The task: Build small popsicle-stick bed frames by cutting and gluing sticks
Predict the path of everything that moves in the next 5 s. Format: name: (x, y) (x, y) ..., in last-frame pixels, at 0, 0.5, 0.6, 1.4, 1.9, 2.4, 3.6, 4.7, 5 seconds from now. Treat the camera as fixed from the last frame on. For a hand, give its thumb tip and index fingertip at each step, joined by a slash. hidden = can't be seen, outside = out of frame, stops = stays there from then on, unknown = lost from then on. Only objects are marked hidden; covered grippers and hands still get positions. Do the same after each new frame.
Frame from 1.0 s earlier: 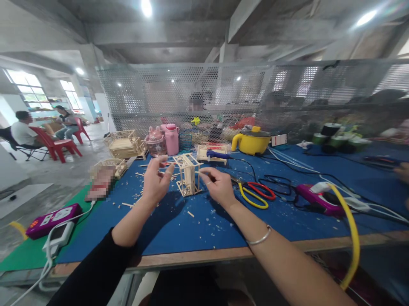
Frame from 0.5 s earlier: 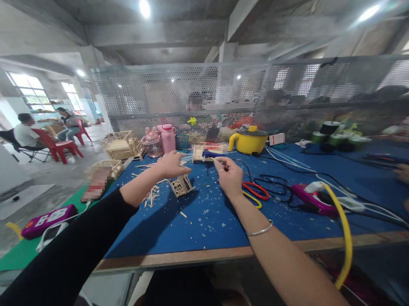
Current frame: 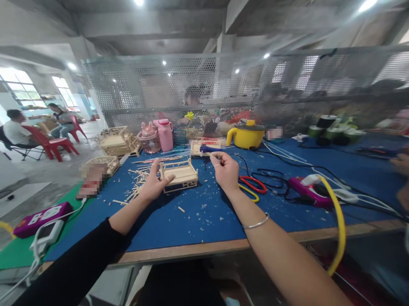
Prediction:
blue hot glue gun: (210, 150) (210, 150) (210, 150) (205, 148) (217, 155) (201, 183) (199, 183) (203, 158) (204, 152)
short thin wooden stick: (210, 154) (185, 162) (183, 164) hidden hidden (165, 190) (165, 190) (172, 176) (174, 178)
left hand: (173, 175)/(160, 158) (185, 166)/(188, 163) (183, 167)/(187, 165) (155, 168)/(159, 173) (157, 168)/(161, 176) (158, 169)/(162, 175) (159, 169)/(163, 174) (168, 179)/(173, 176) (174, 179)/(179, 183)
right hand: (212, 157)/(210, 156) (188, 163)/(183, 162) (185, 166)/(181, 165) (203, 150)/(209, 147) (212, 167)/(215, 170) (199, 190)/(198, 183) (195, 188)/(196, 183) unknown

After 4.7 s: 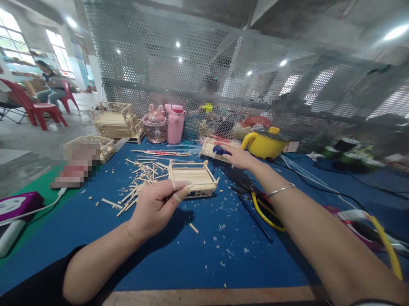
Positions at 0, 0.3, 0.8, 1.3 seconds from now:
short thin wooden stick: (192, 185) (193, 188) (194, 193) hidden
left hand: (186, 191)/(191, 185) (194, 191)/(197, 195) (166, 165)/(171, 174) (167, 168)/(168, 180)

